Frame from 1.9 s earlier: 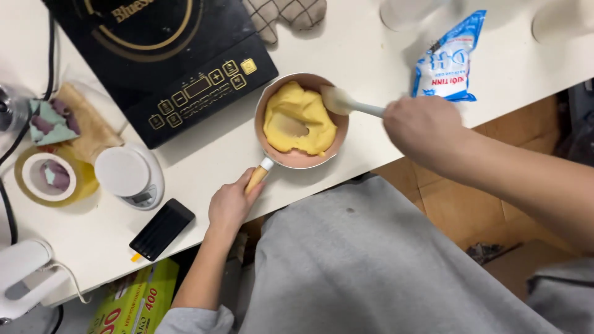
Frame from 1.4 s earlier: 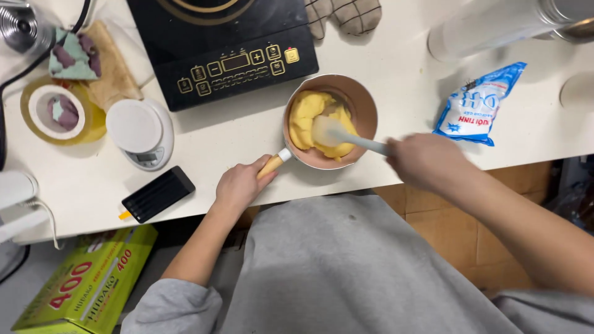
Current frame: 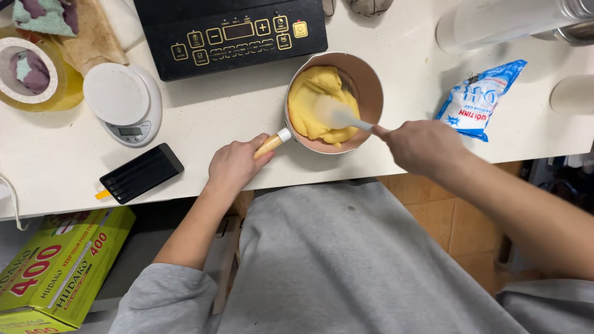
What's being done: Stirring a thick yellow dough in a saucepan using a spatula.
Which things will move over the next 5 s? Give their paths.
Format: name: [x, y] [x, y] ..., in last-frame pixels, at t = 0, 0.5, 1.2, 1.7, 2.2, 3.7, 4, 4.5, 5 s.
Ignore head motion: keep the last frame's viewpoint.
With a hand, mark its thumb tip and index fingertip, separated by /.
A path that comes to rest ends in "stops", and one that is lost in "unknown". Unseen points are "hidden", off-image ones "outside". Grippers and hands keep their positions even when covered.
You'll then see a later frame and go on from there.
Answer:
pale silicone spatula: [358, 123] [394, 109] [375, 138] [383, 112] [380, 137] [375, 130] [401, 139] [356, 126] [388, 131]
right hand: [393, 141]/[373, 125] [434, 140]/[419, 117] [415, 143]/[411, 150] [409, 137]/[400, 120] [408, 159]/[399, 142] [409, 150]/[398, 135] [434, 155]/[421, 141] [385, 144]/[373, 130] [423, 144]/[419, 141]

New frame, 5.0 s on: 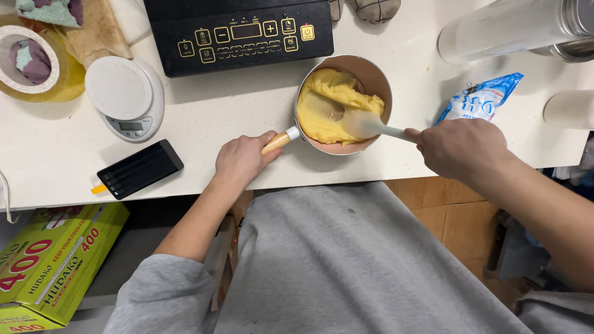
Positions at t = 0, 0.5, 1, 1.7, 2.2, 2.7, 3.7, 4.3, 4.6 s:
pink saucepan with wooden handle: [343, 106] [342, 106] [353, 116] [351, 114] [343, 105] [343, 103] [339, 100] stops
pale silicone spatula: [390, 131] [411, 119] [406, 151] [383, 120] [394, 121] [360, 133] [385, 135] [353, 145] [369, 136]
left hand: [280, 153]/[275, 136] [284, 159]/[277, 143] [289, 161]/[283, 144] [290, 160]/[284, 146] [286, 156]/[279, 143] [285, 155]/[278, 137] stops
right hand: [425, 145]/[420, 142] [455, 143]/[433, 119] [439, 166]/[424, 149] [416, 163]/[403, 130] [431, 164]/[417, 137] [388, 161]/[373, 139] [436, 150]/[399, 135] [383, 177]/[370, 149] [387, 165]/[386, 158]

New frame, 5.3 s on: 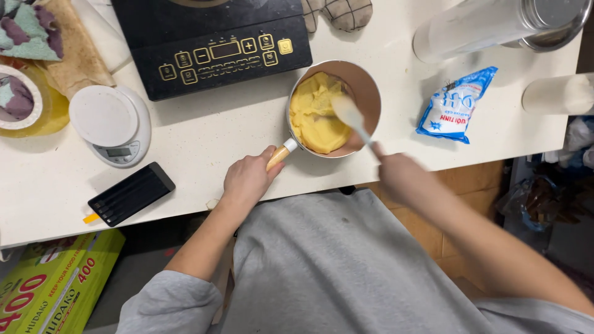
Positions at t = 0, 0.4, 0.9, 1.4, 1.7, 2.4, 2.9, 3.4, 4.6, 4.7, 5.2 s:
pink saucepan with wooden handle: [334, 109] [332, 107] [331, 107] [335, 110] [334, 108] [331, 116] [345, 132] [334, 128] [333, 116] stops
pale silicone spatula: [363, 135] [340, 149] [392, 123] [359, 123] [378, 102] [344, 116] [395, 121] [353, 151] [341, 133] [345, 134] [373, 144]
left hand: [283, 166]/[273, 148] [282, 166]/[272, 146] [280, 165]/[272, 148] [278, 162]/[271, 145] [278, 161]/[268, 142] [291, 178]/[280, 184] [295, 188]/[285, 182] [296, 192]/[289, 193] [294, 178]/[287, 163] stops
right hand: [384, 170]/[377, 143] [363, 179]/[353, 157] [433, 148]/[416, 128] [416, 132]/[379, 120] [415, 122]/[394, 105] [411, 114]/[378, 104] [436, 111]/[415, 104] [369, 171]/[361, 175] [383, 160]/[356, 138] [387, 157]/[362, 139] [417, 158]/[390, 145]

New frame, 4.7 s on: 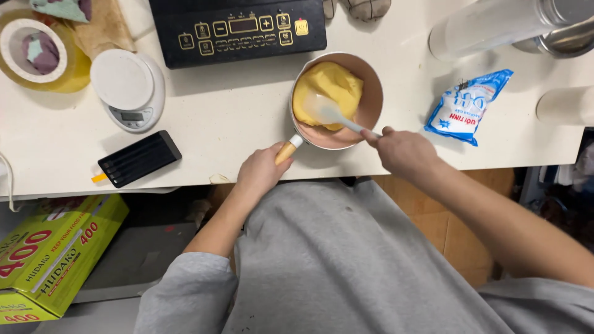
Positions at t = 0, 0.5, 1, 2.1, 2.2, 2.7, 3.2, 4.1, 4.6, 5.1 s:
pink saucepan with wooden handle: [337, 102] [338, 98] [339, 102] [334, 97] [336, 96] [334, 97] [334, 99] [336, 103] [334, 101] [337, 117]
pale silicone spatula: [349, 123] [375, 133] [345, 120] [347, 113] [350, 116] [361, 135] [353, 133] [361, 108] [406, 118] [358, 95]
left hand: [291, 160]/[286, 145] [292, 160]/[288, 144] [290, 160]/[287, 142] [288, 155]/[283, 137] [288, 156]/[283, 138] [288, 158]/[284, 140] [288, 159]/[283, 140] [287, 161]/[284, 143] [291, 156]/[291, 155] [290, 160]/[284, 161]
right hand: [388, 150]/[365, 130] [417, 151]/[392, 136] [375, 149]/[357, 123] [381, 142]/[359, 119] [386, 146]/[364, 123] [391, 162]/[374, 141] [382, 165]/[369, 141] [388, 143]/[375, 120] [432, 147]/[447, 147] [390, 104]/[393, 99]

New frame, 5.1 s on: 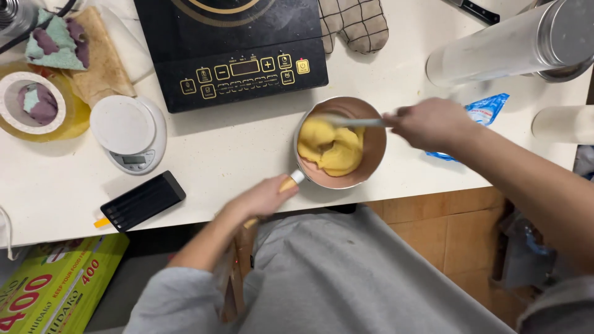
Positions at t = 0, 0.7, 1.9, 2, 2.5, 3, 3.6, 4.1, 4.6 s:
pale silicone spatula: [360, 122] [337, 135] [365, 138] [364, 148] [388, 136] [373, 206] [377, 176] [379, 155] [365, 158]
left hand: [296, 188]/[289, 188] [283, 181]/[274, 175] [292, 181]/[281, 170] [291, 181]/[280, 169] [300, 174]/[288, 163] [298, 187]/[288, 185] [303, 195]/[292, 198] [303, 189]/[295, 192] [302, 190]/[292, 194]
right hand: [392, 132]/[394, 125] [391, 131]/[383, 128] [409, 133]/[397, 126] [402, 151]/[411, 146] [430, 128]/[434, 130] [381, 205]/[366, 213] [398, 201]/[397, 197] [413, 190]/[414, 172] [387, 195]/[387, 175]

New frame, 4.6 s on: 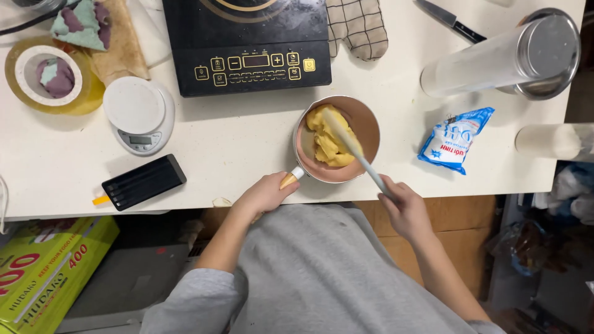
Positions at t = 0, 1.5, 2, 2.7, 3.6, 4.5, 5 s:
pale silicone spatula: [360, 158] [348, 158] [348, 162] [361, 159] [352, 153] [373, 172] [387, 174]
left hand: [297, 184]/[287, 189] [296, 182]/[286, 188] [297, 181]/[286, 189] [297, 181]/[286, 188] [297, 183]/[286, 191] [349, 181]/[347, 147] [332, 144]/[338, 138]
right hand: [379, 194]/[380, 175] [365, 196]/[363, 178] [364, 190]/[353, 186] [390, 190]/[383, 173] [371, 174]/[368, 171] [405, 208]/[391, 186] [416, 218]/[407, 193]

